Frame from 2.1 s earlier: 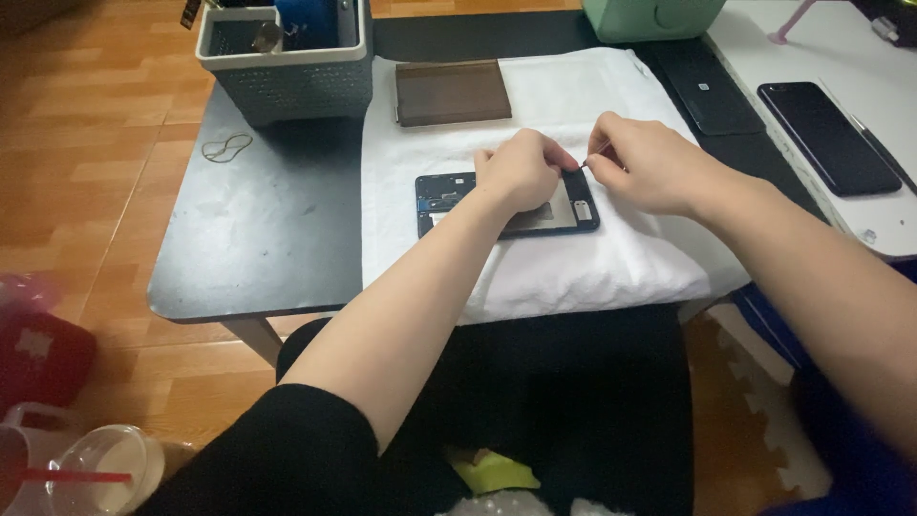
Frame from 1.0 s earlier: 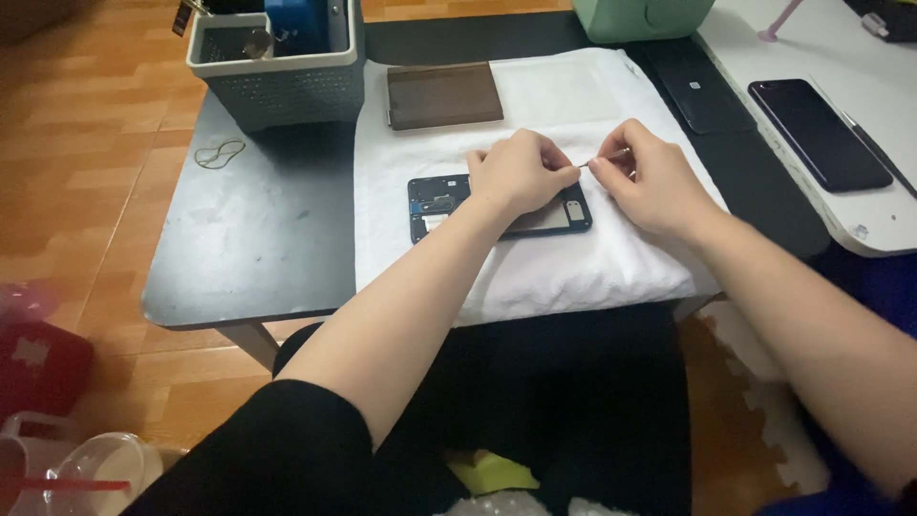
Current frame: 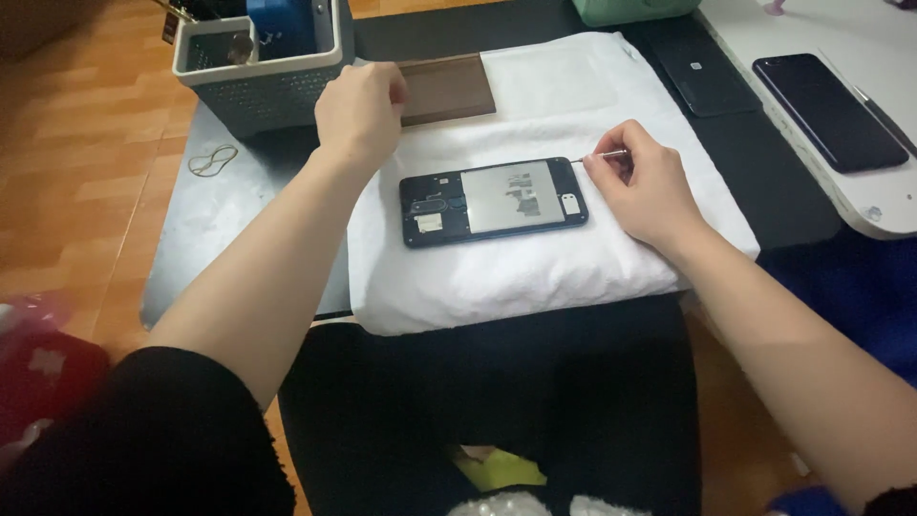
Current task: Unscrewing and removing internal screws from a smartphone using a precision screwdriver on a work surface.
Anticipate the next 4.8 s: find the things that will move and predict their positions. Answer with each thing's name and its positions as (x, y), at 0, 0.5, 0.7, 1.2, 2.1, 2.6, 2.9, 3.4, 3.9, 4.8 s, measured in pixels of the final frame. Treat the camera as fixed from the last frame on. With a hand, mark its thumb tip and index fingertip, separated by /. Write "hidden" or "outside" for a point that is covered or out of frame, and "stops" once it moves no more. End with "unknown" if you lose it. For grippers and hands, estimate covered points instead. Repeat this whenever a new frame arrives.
small silver precision screwdriver: (602, 155) (600, 156) (601, 156) (602, 158) (590, 156) (569, 139) (565, 140) (567, 133) stops
left hand: (379, 106)/(402, 103) (382, 107)/(401, 105) (378, 108)/(398, 107) (377, 110)/(400, 115) (517, 161)/(517, 150) (524, 166)/(526, 160) (524, 163)/(526, 159) (524, 164)/(526, 159) (534, 155)/(536, 78) (551, 153)/(547, 82)
right hand: (589, 159)/(599, 164) (586, 160)/(595, 162) (587, 160)/(595, 163) (586, 161)/(595, 164) (574, 165)/(577, 152) (565, 145)/(564, 140) (567, 138)/(566, 139) (557, 148)/(555, 146) (548, 151)/(526, 85) (550, 115)/(579, 129)

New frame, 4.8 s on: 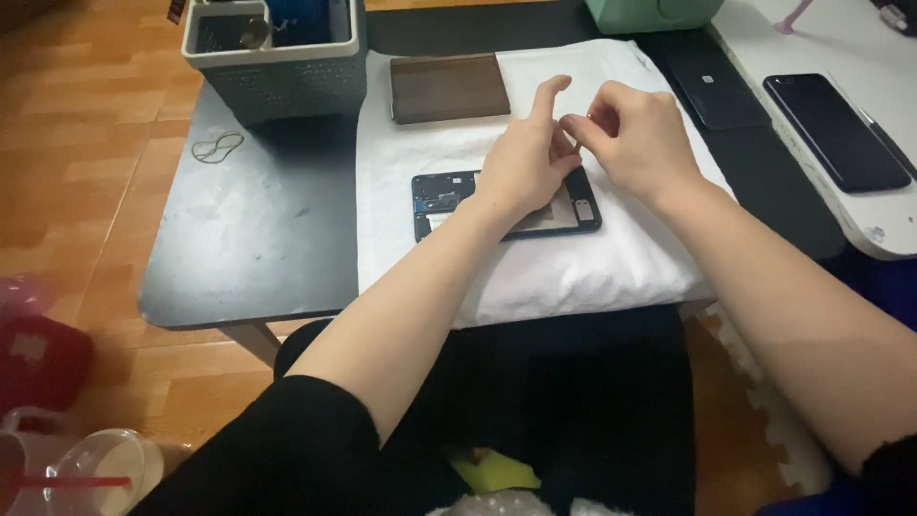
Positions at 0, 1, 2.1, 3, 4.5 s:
left hand: (569, 159)/(569, 87) (503, 160)/(509, 154) (504, 163)/(509, 155) (505, 163)/(508, 156) (519, 169)/(510, 155)
right hand: (570, 120)/(599, 136) (574, 120)/(590, 145) (585, 138)/(593, 147) (573, 133)/(593, 148) (592, 144)/(594, 147)

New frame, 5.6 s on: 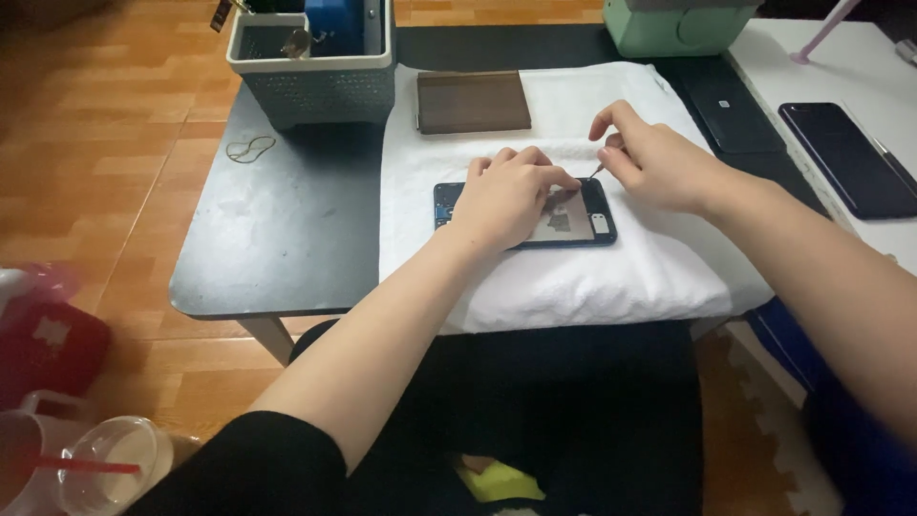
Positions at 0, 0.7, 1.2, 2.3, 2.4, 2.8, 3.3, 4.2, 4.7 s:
left hand: (547, 187)/(571, 188) (547, 189)/(571, 187) (546, 190)/(570, 190) (545, 190)/(570, 189) (546, 190)/(570, 190) (547, 188)/(572, 189) (567, 182)/(580, 177) (581, 179)/(575, 170) (582, 183)/(577, 169)
right hand: (606, 158)/(597, 141) (596, 157)/(589, 141) (601, 171)/(586, 156) (601, 163)/(588, 149) (603, 165)/(590, 154) (596, 159)/(579, 149) (603, 173)/(589, 155) (595, 167)/(589, 157) (599, 176)/(590, 161)

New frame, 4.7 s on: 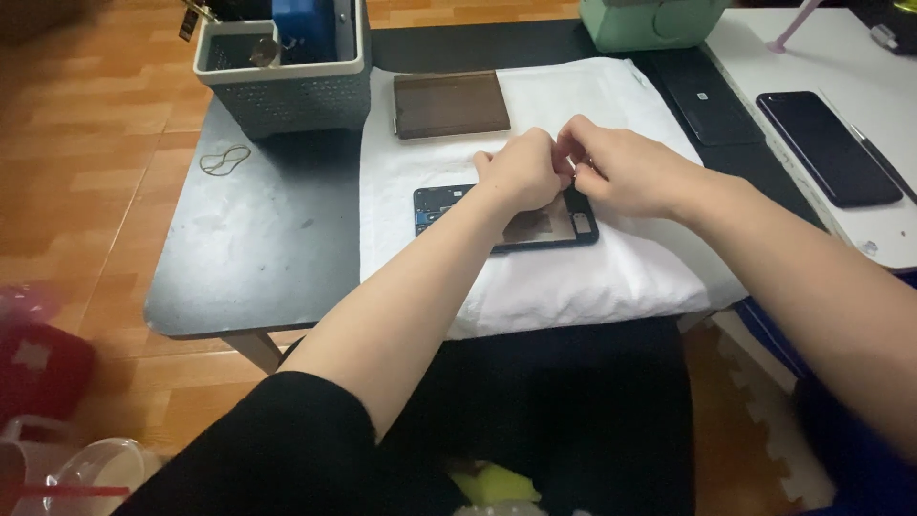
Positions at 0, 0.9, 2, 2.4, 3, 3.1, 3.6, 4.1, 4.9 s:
small silver precision screwdriver: (579, 166) (575, 165) (623, 179) (622, 180) (618, 183) (618, 182) (618, 184) (617, 177) (584, 195)
left hand: (562, 181)/(557, 166) (562, 180)/(558, 171) (555, 144)/(552, 144) (399, 119)/(402, 101) (394, 114)/(408, 114) (391, 116)/(409, 116) (393, 129)/(429, 90) (393, 120)/(417, 88) (423, 202)/(438, 175)
right hand: (577, 174)/(568, 159) (582, 168)/(567, 162) (616, 176)/(619, 158) (609, 176)/(615, 163) (604, 179)/(612, 164) (606, 180)/(612, 165) (604, 180)/(614, 165) (602, 177)/(619, 163) (574, 165)/(588, 195)

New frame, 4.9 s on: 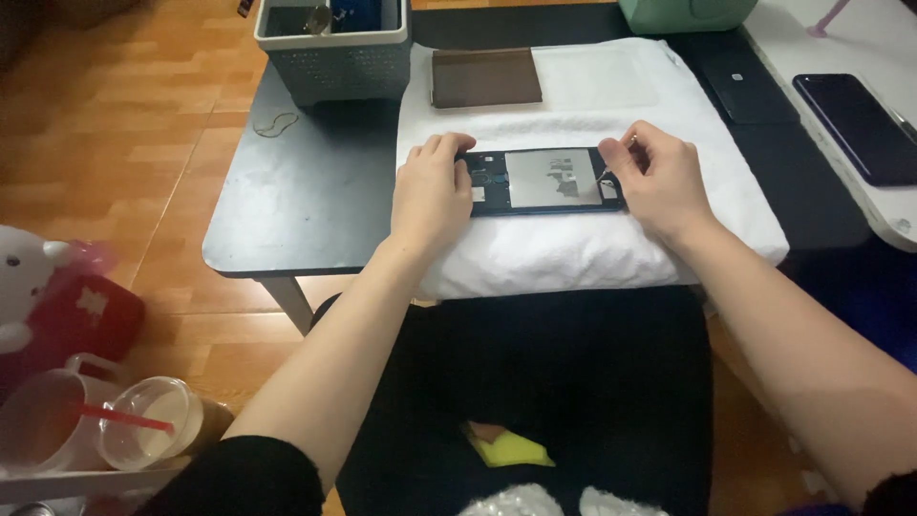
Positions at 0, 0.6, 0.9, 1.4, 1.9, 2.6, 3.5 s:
left hand: (456, 169)/(471, 143) (458, 167)/(471, 149) (458, 169)/(471, 151) (456, 169)/(470, 152) (454, 171)/(466, 153) (586, 181)/(590, 169) (577, 177)/(589, 170)
right hand: (603, 136)/(616, 168) (597, 131)/(620, 173) (587, 135)/(615, 172) (586, 145)/(613, 178) (596, 156)/(619, 182) (600, 153)/(625, 188) (598, 163)/(610, 166)

